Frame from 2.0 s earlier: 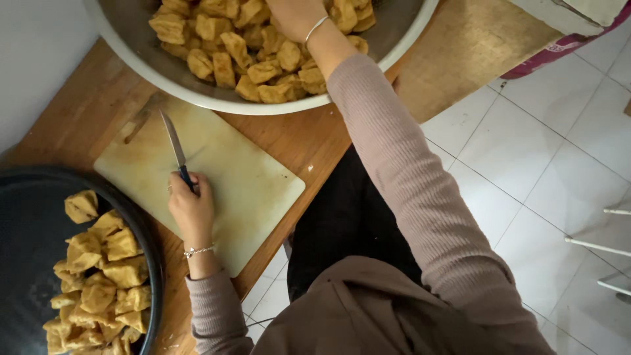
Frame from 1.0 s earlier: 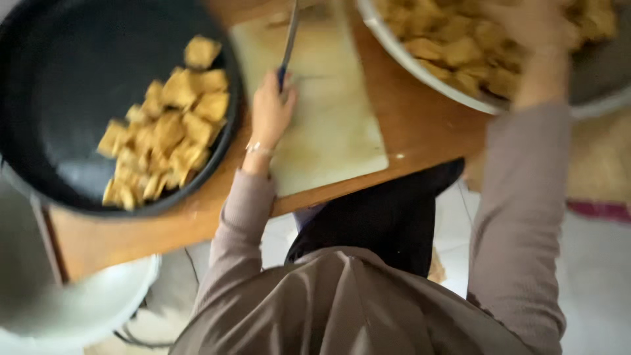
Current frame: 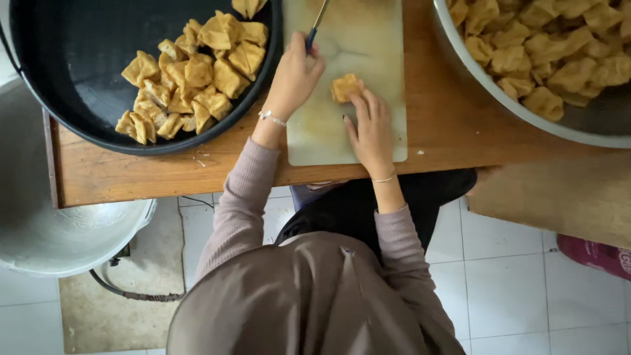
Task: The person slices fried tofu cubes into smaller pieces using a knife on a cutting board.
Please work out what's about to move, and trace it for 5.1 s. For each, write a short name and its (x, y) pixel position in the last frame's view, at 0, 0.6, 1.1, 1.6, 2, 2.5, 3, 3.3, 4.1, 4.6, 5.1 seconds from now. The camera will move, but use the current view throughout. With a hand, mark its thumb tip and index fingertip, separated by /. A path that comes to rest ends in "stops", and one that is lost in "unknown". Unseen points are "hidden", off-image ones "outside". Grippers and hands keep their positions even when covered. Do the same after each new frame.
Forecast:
small knife with blue handle: (317, 24) (329, 99) (327, 106) (332, 102) (334, 101) (330, 104) (335, 99) (338, 99) (329, 103) (332, 100) (297, 108)
left hand: (318, 61)/(313, 55) (312, 128)/(328, 109) (304, 138)/(323, 117) (315, 125)/(338, 106) (318, 125)/(340, 105) (313, 131)/(336, 109) (315, 130)/(343, 98) (320, 128)/(345, 97) (307, 137)/(335, 103) (303, 142)/(329, 110) (289, 136)/(282, 122)
right hand: (349, 120)/(351, 98) (356, 121)/(349, 103) (359, 123)/(345, 104) (359, 124)/(346, 103) (359, 124)/(347, 103) (359, 121)/(348, 104) (363, 124)/(350, 100) (364, 124)/(352, 99) (363, 122)/(350, 98) (364, 122)/(350, 98) (362, 118)/(366, 86)

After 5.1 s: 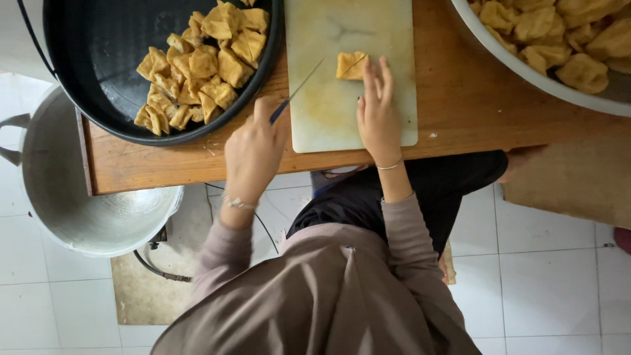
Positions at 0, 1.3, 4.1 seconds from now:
small knife with blue handle: (292, 97) hidden (330, 18)
fried tofu cube: (352, 66) (126, 108) hidden
left hand: (285, 126)/(277, 112) (136, 100)/(112, 92) (326, 55)/(318, 55)
right hand: (365, 104)/(366, 69) (350, 111)/(347, 90) (450, 1)/outside

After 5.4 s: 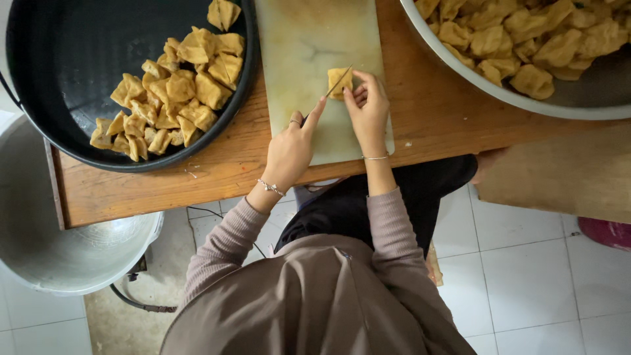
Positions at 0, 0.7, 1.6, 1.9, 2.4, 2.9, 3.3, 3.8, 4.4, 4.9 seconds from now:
small knife with blue handle: (325, 97) (335, 90) (326, 105) (333, 95) (300, 124) (367, 89) (365, 72) (329, 69) (132, 15) (299, 57)
fried tofu cube: (340, 83) (341, 80) (336, 85) (339, 81) (333, 89) (346, 83) hidden hidden hidden (89, 43)
left hand: (303, 138)/(324, 105) (318, 129)/(336, 93) (306, 150)/(326, 110) (317, 134)/(336, 96) (292, 164)/(291, 127) (342, 128)/(337, 107) (344, 106)/(338, 93) (317, 105)/(305, 98) (177, 70)/(145, 61) (291, 82)/(284, 71)
right hand: (349, 93)/(358, 77) (350, 94)/(355, 83) (347, 94)/(352, 83) (347, 95)/(351, 87) (347, 97)/(352, 83) (349, 95)/(352, 81) (347, 95)/(348, 86) (341, 100)/(344, 82) (341, 102)/(340, 90) (341, 101)/(338, 91)

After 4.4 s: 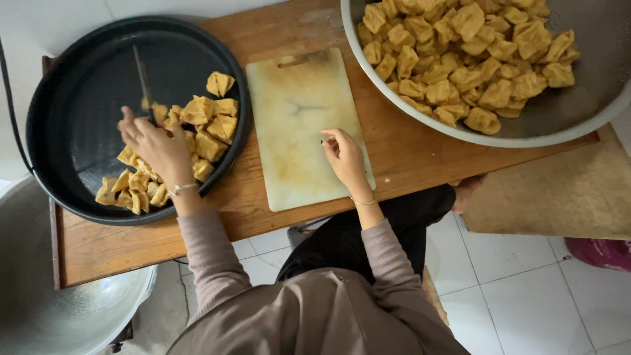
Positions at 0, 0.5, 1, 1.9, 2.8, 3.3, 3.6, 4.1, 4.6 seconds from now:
small knife with blue handle: (145, 89) (286, 114) (300, 120) (298, 116) (297, 118) (281, 107) (282, 109) (286, 121) (300, 137)
fried tofu cube: hidden hidden hidden hidden hidden (331, 86) (314, 119) stops
left hand: (180, 130)/(153, 124) (280, 134)/(273, 126) (289, 141)/(278, 132) (283, 135)/(277, 134) (281, 136)/(274, 137) (273, 133)/(268, 128) (274, 133)/(267, 127) (283, 138)/(279, 132) (286, 165)/(297, 147)
right hand: (325, 147)/(323, 137) (324, 147)/(321, 138) (324, 147)/(320, 140) (400, 49)/(416, 39) (433, 0)/outside (338, 107)/(340, 96) (315, 142)/(316, 132) (322, 139)/(320, 135) (324, 138)/(319, 136)

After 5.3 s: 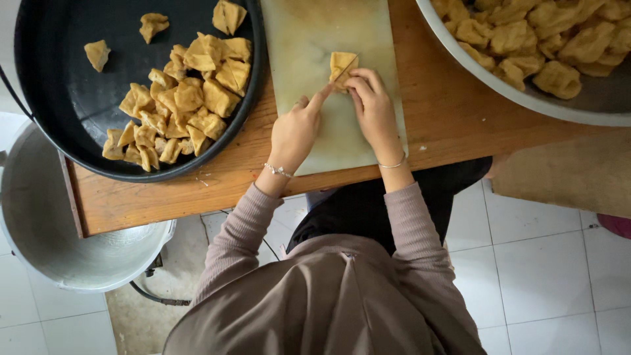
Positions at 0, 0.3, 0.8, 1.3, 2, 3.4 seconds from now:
small knife with blue handle: (332, 83) (333, 84) (339, 77) (327, 93) (321, 102) hidden
left hand: (316, 116)/(332, 93) (319, 116)/(335, 91) (321, 105)/(342, 78) (310, 124)/(333, 92) (297, 146)/(308, 119) (224, 86)/(209, 74)
right hand: (353, 94)/(347, 93) (352, 95)/(348, 91) (355, 92)/(351, 89) (355, 93)/(350, 88) (361, 95)/(350, 88) (382, 108)/(374, 93)

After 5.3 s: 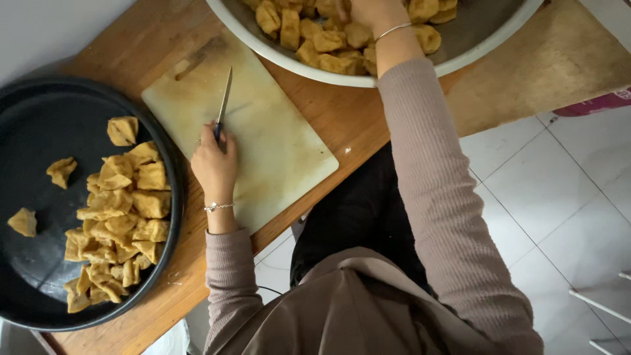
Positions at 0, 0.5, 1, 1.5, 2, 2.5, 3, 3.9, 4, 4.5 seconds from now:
small knife with blue handle: (223, 108) (215, 105) (208, 107) (239, 162) (244, 163) (246, 155) (244, 166) (242, 180) (236, 176) (218, 176)
fried tofu cube: hidden (245, 94) (243, 148) (244, 147) (246, 147) (245, 147) (244, 149) (245, 150) (245, 152) (244, 157)
left hand: (228, 142)/(222, 142) (222, 141)/(219, 141) (223, 142)/(215, 144) (244, 197)/(241, 193) (248, 198)/(245, 197) (248, 191)/(247, 188) (244, 192)/(244, 193) (246, 216)/(238, 227) (244, 206)/(236, 216) (228, 201)/(222, 208)
right hand: (350, 16)/(345, 19) (265, 97)/(253, 89) (258, 164)/(248, 153) (260, 163)/(257, 158) stops

